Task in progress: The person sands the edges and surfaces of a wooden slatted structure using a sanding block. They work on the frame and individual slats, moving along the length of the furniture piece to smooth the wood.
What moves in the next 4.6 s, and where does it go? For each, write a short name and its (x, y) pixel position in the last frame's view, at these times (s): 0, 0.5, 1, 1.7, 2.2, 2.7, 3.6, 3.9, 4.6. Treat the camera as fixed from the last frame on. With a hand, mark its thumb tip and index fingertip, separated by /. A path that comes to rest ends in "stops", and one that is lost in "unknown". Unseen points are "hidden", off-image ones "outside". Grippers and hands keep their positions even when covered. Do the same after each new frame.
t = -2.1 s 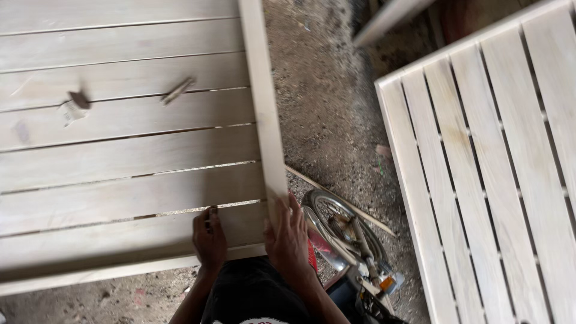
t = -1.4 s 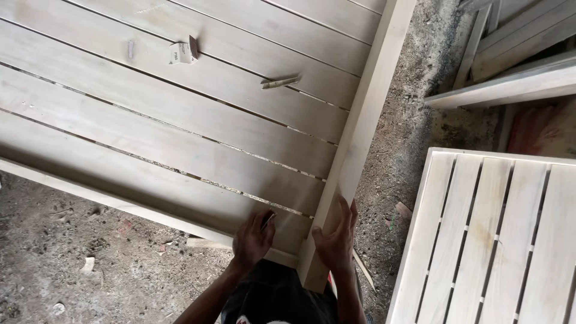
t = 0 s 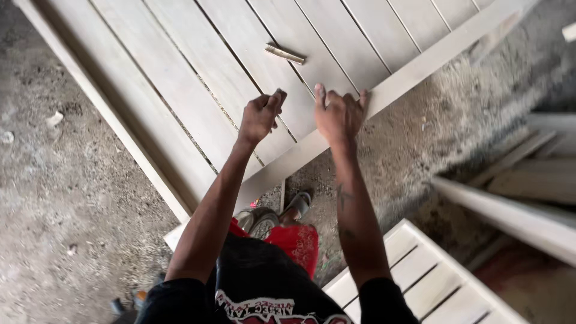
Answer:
folded maroon sandpaper sanding block: (280, 95) (259, 111) (253, 106) (259, 84) (295, 85) (293, 132) hidden hidden hidden
left hand: (277, 95)/(279, 111) (263, 109)/(258, 126) (254, 103)/(253, 122) (258, 87)/(264, 88) (269, 103)/(262, 103) (204, 185)/(189, 224) (204, 181)/(192, 217) stops
right hand: (321, 88)/(326, 103) (317, 100)/(320, 118) (315, 106)/(323, 122) (316, 112)/(328, 114) (296, 85)/(294, 84) (298, 125)/(295, 128) (314, 124)/(299, 138) (314, 128)/(293, 143) (308, 137)/(290, 152)

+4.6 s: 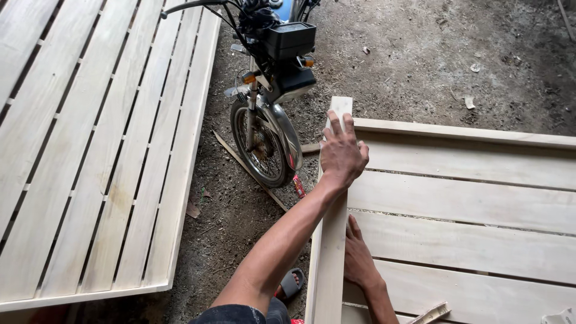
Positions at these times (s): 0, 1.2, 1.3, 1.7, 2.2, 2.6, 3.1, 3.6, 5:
folded maroon sandpaper sanding block: hidden hidden hidden hidden (345, 230) (388, 251) (375, 299) (381, 305) (359, 231)
left hand: (359, 142)/(341, 113) (368, 146)/(343, 115) (369, 146)/(342, 116) (370, 141)/(342, 114) (366, 140)/(339, 114) (391, 236)/(378, 211) (380, 286)/(383, 264) (370, 301)/(374, 292) (355, 178)/(351, 168)
right hand: (326, 255)/(325, 228) (332, 256)/(328, 224) (332, 257)/(325, 230) (334, 251)/(331, 224) (355, 239)/(353, 223) (393, 277)/(383, 252) (392, 304)/(373, 294) outside/(390, 308) (363, 239)/(365, 231)

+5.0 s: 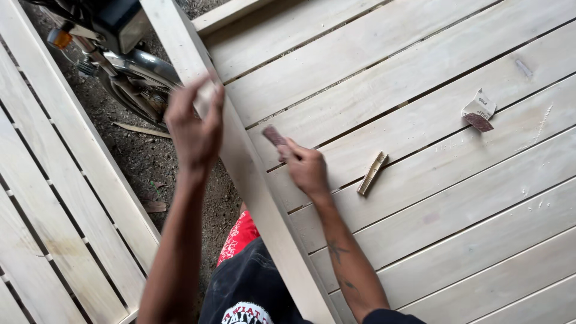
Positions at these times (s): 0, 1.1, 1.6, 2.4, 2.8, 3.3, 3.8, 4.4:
folded maroon sandpaper sanding block: (275, 140) (259, 141) (259, 138) (258, 135) (261, 134) hidden hidden hidden
left hand: (222, 91)/(215, 81) (221, 70)/(216, 76) (221, 73)/(218, 78) (222, 66)/(187, 45) (207, 48)/(153, 37) (206, 42)/(151, 35) (212, 49)/(159, 40) (212, 55)/(165, 48)
right hand: (281, 146)/(284, 136) (268, 140)/(261, 125) (258, 173)/(244, 149) (253, 168)/(237, 146) (257, 171)/(241, 150) (267, 180)/(252, 161) (265, 168)/(248, 147) (260, 157)/(247, 141)

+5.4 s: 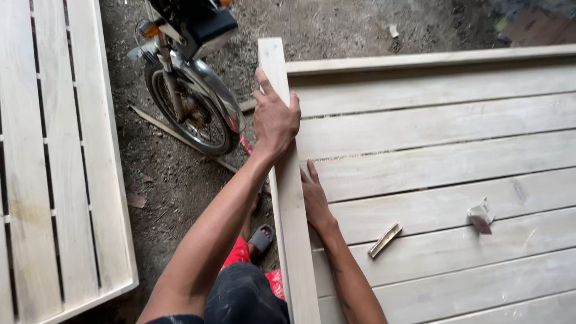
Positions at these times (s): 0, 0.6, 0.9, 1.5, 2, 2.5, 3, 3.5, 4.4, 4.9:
right hand: (287, 190)/(280, 172) (287, 198)/(280, 179) (285, 190)/(279, 172) (282, 184)/(276, 164) (287, 197)/(282, 180) (289, 199)/(285, 178) (294, 218)/(288, 200) (291, 230)/(286, 209) (283, 186)/(275, 167) (281, 172)/(274, 150)

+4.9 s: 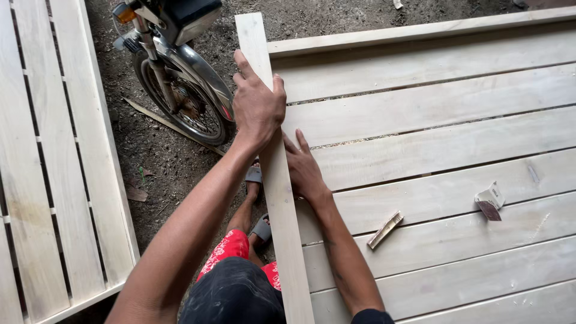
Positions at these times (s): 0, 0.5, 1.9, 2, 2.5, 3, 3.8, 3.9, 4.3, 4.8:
right hand: (272, 166)/(264, 143) (267, 166)/(263, 141) (282, 218)/(275, 197) (279, 195)/(273, 174) (281, 226)/(275, 204) (282, 228)/(276, 205) (269, 161)/(263, 138) (271, 180)/(266, 156) (272, 161)/(266, 137) (278, 192)/(272, 171)

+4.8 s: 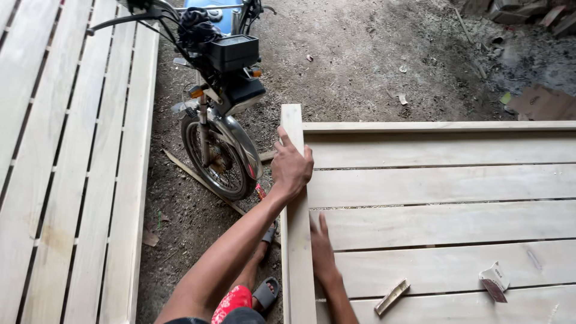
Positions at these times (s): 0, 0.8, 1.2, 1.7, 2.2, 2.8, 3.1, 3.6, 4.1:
right hand: (294, 242)/(291, 222) (300, 226)/(296, 208) (305, 236)/(304, 214) (300, 273)/(294, 254) (297, 292)/(294, 272) (294, 283)/(292, 258) (292, 225)/(290, 204) (291, 239)/(290, 216) (294, 246)/(291, 224)

